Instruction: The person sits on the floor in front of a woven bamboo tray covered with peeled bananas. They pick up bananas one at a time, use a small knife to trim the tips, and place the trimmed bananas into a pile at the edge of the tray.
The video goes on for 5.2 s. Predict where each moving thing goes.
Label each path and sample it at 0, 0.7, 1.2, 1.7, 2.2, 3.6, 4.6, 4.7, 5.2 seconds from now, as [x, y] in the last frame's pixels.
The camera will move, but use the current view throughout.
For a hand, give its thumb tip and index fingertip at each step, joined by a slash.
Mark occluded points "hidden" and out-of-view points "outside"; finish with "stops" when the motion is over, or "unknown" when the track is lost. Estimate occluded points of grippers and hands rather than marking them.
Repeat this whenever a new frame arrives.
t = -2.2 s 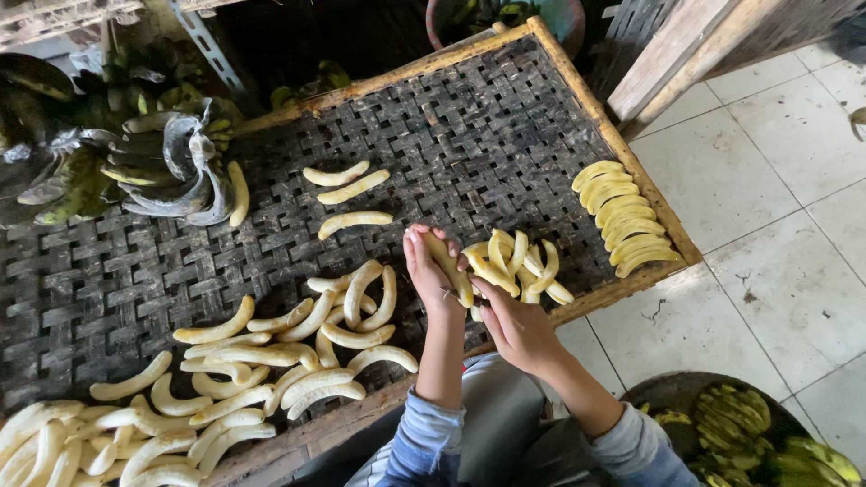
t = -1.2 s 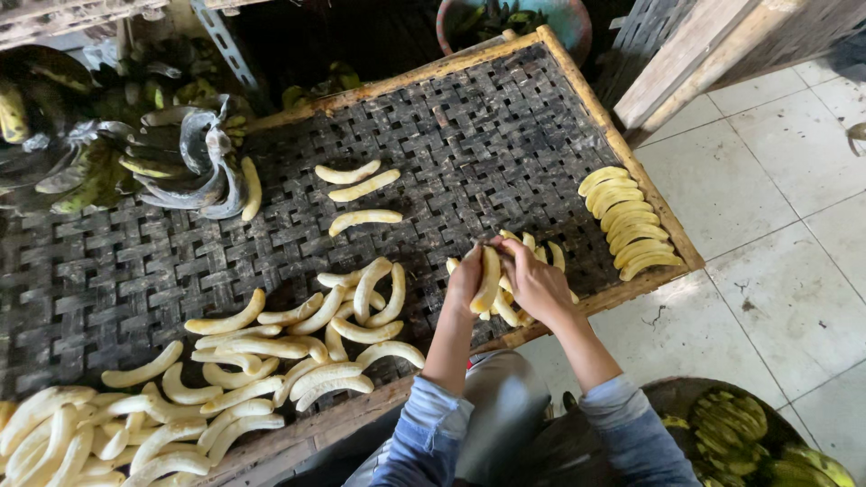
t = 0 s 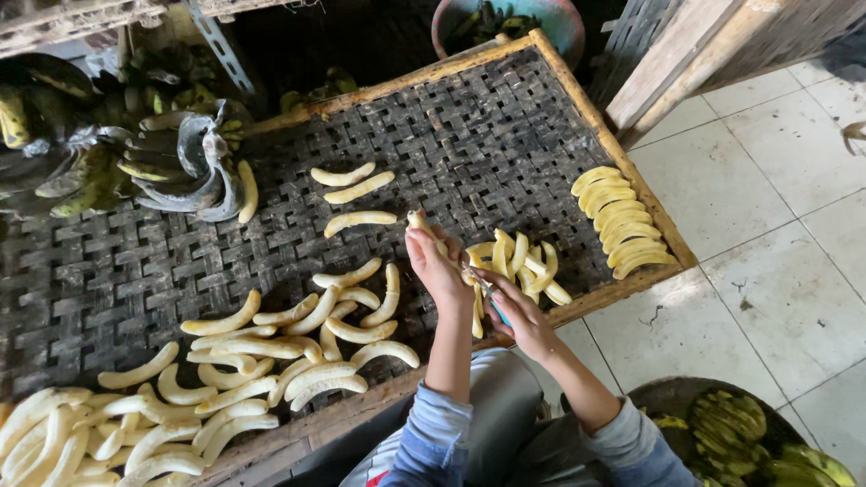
small knife with blue handle: [487, 298] [481, 293] [472, 296] [495, 265] [514, 240] [471, 297] [471, 293] [471, 291] hidden
peeled banana: [436, 243] [447, 257] [454, 273] [477, 283] [503, 277] hidden hidden hidden hidden
peeled banana: [390, 298] [390, 298] [390, 298] [390, 298] [390, 298] [418, 261] [453, 278] [459, 279] [475, 285]
left hand: [414, 229]/[422, 215] [416, 247]/[435, 227] [414, 244]/[425, 241] [458, 248]/[466, 253] [484, 242]/[479, 234] [388, 239]/[393, 226] [419, 240]/[430, 239] [428, 239]/[439, 239] [458, 252]/[467, 254]
right hand: [495, 297]/[477, 276] [488, 304]/[484, 275] [482, 308]/[477, 279] [490, 284]/[487, 255] [529, 259]/[534, 233] [489, 313]/[471, 290] [479, 307]/[472, 275] [482, 305]/[476, 272] [485, 288]/[483, 258]

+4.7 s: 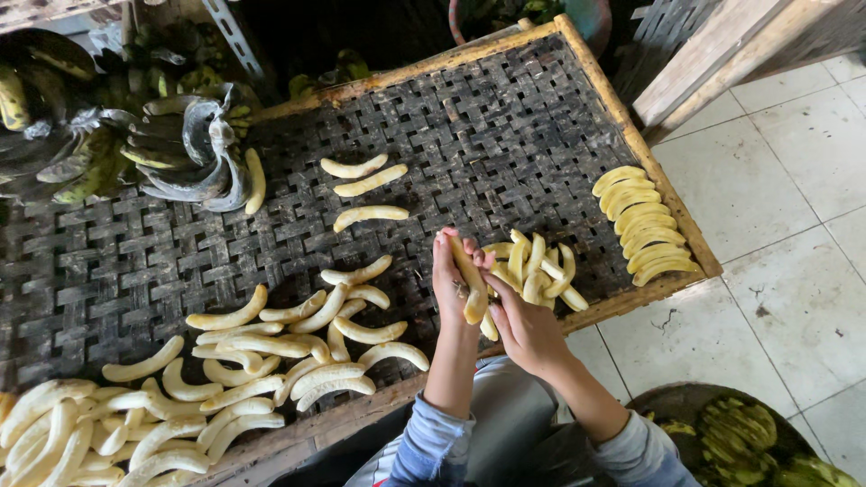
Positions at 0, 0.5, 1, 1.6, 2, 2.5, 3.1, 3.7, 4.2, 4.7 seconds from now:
small knife with blue handle: [484, 292] hidden hidden [521, 239] [516, 278] [482, 304] [479, 306] [487, 295] hidden hidden
peeled banana: [471, 279] [485, 283] [491, 279] hidden hidden hidden hidden hidden hidden hidden
peeled banana: [359, 273] [359, 273] [359, 273] [357, 267] [447, 251] [441, 268] [441, 270] [466, 276] [485, 285] [505, 271]
left hand: [441, 237]/[452, 237] [470, 249]/[480, 252] [477, 242]/[491, 233] [383, 259]/[367, 251] [397, 241]/[399, 222] [397, 248]/[402, 233] [401, 244]/[410, 239] [433, 242]/[444, 241] [466, 257]/[477, 253] [474, 239]/[460, 223]
right hand: [495, 307]/[490, 273] [498, 288]/[497, 257] [510, 264]/[511, 237] [526, 255]/[541, 219] [521, 266]/[505, 249] [499, 318]/[479, 294] [495, 320]/[480, 291] [493, 307]/[486, 275] [500, 289]/[499, 258] [530, 257]/[538, 225]

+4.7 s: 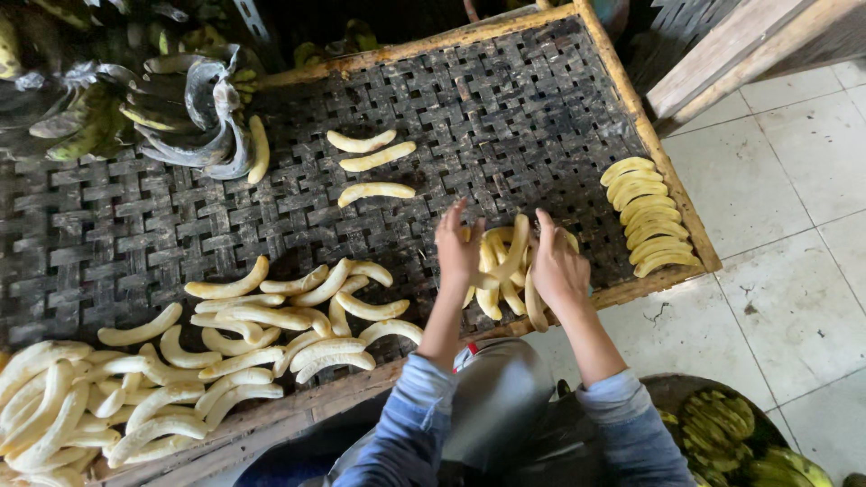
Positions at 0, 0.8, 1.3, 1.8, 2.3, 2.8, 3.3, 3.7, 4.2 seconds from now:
small knife with blue handle: hidden [525, 226] [509, 284] [488, 289] [492, 286] [520, 267] [544, 250] [560, 239] [559, 216]
peeled banana: [372, 311] [384, 282] [470, 246] [458, 245] [475, 255] [488, 263] [491, 259] [506, 247] [506, 247]
left hand: [477, 222]/[464, 205] [389, 268]/[384, 271] [410, 207]/[426, 199] [404, 217]/[419, 207] [426, 216]/[436, 217] [464, 218]/[471, 221] [476, 228]/[489, 225] [467, 223]/[467, 209] [404, 337]/[404, 313]
right hand: [533, 244]/[543, 212] [527, 245]/[540, 216] [516, 270]/[499, 284] [502, 303]/[489, 274] [500, 296]/[494, 261] [504, 271]/[500, 238] [504, 255]/[504, 230] [536, 239]/[543, 206] [555, 237]/[585, 198]

